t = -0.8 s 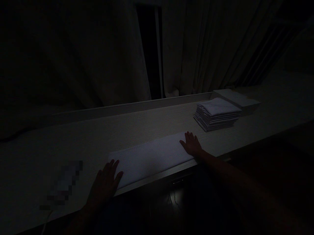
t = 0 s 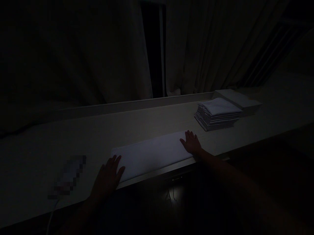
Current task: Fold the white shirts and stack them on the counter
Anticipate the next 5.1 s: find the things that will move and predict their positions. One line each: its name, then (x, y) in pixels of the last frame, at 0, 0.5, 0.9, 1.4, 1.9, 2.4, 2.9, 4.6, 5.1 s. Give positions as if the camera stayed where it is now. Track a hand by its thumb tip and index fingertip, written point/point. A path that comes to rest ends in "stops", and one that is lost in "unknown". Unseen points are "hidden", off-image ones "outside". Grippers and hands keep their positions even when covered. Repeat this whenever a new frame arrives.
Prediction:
white folded shirt: (152, 154) (152, 154) (152, 154) (152, 154) (152, 154) (152, 154) (152, 154) (155, 156) (163, 152)
left hand: (121, 171)/(122, 160) (122, 171)/(122, 159) (122, 170)/(121, 158) (132, 164)/(131, 154) (134, 154)/(133, 145) (119, 176)/(118, 159) (110, 191)/(114, 173) unknown

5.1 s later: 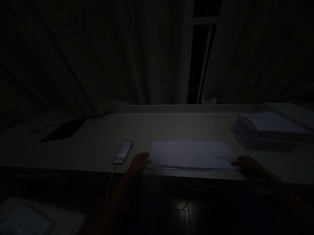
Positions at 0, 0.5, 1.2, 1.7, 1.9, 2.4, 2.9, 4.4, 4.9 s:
white folded shirt: (191, 155) (192, 154) (185, 155) (184, 153) (183, 152) (189, 152) (190, 154) (192, 155) (192, 155)
left hand: (152, 161)/(149, 156) (162, 152)/(160, 148) (194, 156)/(191, 145) (194, 156)/(191, 145) (195, 155)/(192, 145) (194, 144)/(192, 140) (195, 145)/(195, 142) (189, 176)/(195, 166) (181, 170)/(177, 156)

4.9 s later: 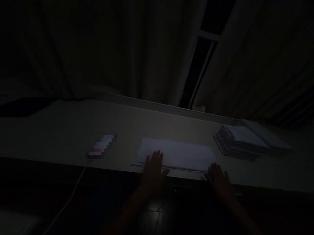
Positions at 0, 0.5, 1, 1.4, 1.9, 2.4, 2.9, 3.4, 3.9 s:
left hand: (166, 170)/(163, 155) (144, 175)/(142, 162) (150, 176)/(142, 163) (146, 172)/(139, 162) (146, 171)/(141, 159) (151, 145)/(153, 140) (157, 146)/(150, 138) (160, 145)/(157, 137) (207, 149)/(208, 147)
right hand: (205, 174)/(207, 165) (135, 168)/(137, 157) (135, 150)/(138, 142) (136, 146)/(138, 139) (137, 153)/(138, 145) (153, 146)/(152, 140) (187, 148)/(188, 142) (209, 148)/(210, 142) (206, 154)/(208, 148)

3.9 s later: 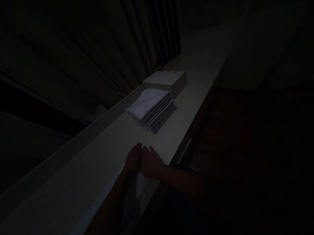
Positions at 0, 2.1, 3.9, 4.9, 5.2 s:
white folded shirt: (125, 196) outside outside outside outside
left hand: (140, 152)/(143, 145) (111, 206)/(103, 194) unknown
right hand: (139, 165)/(138, 153) (135, 160)/(137, 159) outside (126, 216)/(119, 210) (128, 216)/(118, 209)

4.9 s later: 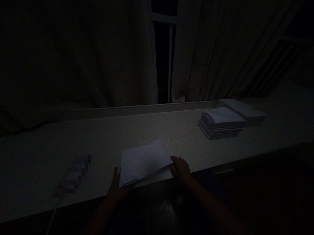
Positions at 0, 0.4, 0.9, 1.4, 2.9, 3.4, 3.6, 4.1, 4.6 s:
white folded shirt: (145, 163) (146, 163) (151, 162) (157, 162) (164, 158) stops
left hand: (134, 180)/(133, 168) (131, 184)/(132, 173) (127, 160)/(129, 158) (143, 163)/(140, 151) (150, 160)/(143, 148) (157, 158)/(151, 148) (154, 160)/(147, 149) stops
right hand: (174, 164)/(171, 157) (174, 165)/(171, 157) (180, 150)/(178, 147) (168, 143)/(169, 145) (166, 164)/(167, 148) (166, 160)/(166, 148) (168, 143)/(168, 141) (168, 140)/(169, 141) (167, 143)/(169, 144)

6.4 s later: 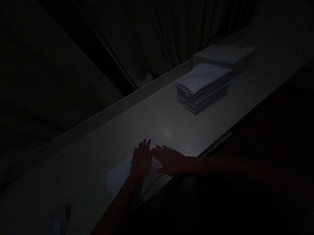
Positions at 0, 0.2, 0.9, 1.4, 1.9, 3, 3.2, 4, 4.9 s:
white folded shirt: (137, 173) (137, 173) (137, 173) (137, 173) (136, 175) (136, 175) (136, 175) (142, 182) (151, 163)
left hand: (151, 153)/(150, 141) (151, 152)/(150, 141) (114, 178)/(109, 178) (119, 182)/(112, 194) (111, 183)/(111, 185) (124, 209)/(115, 198) (122, 208)/(114, 199) (140, 215)/(132, 195) (125, 174)/(128, 173)
right hand: (158, 173)/(153, 154) (167, 183)/(159, 161) (159, 170)/(156, 156) (157, 165)/(157, 154) (157, 168)/(156, 158) (158, 175)/(153, 166) (156, 177)/(149, 167) (170, 182)/(158, 179) (159, 135)/(160, 127)

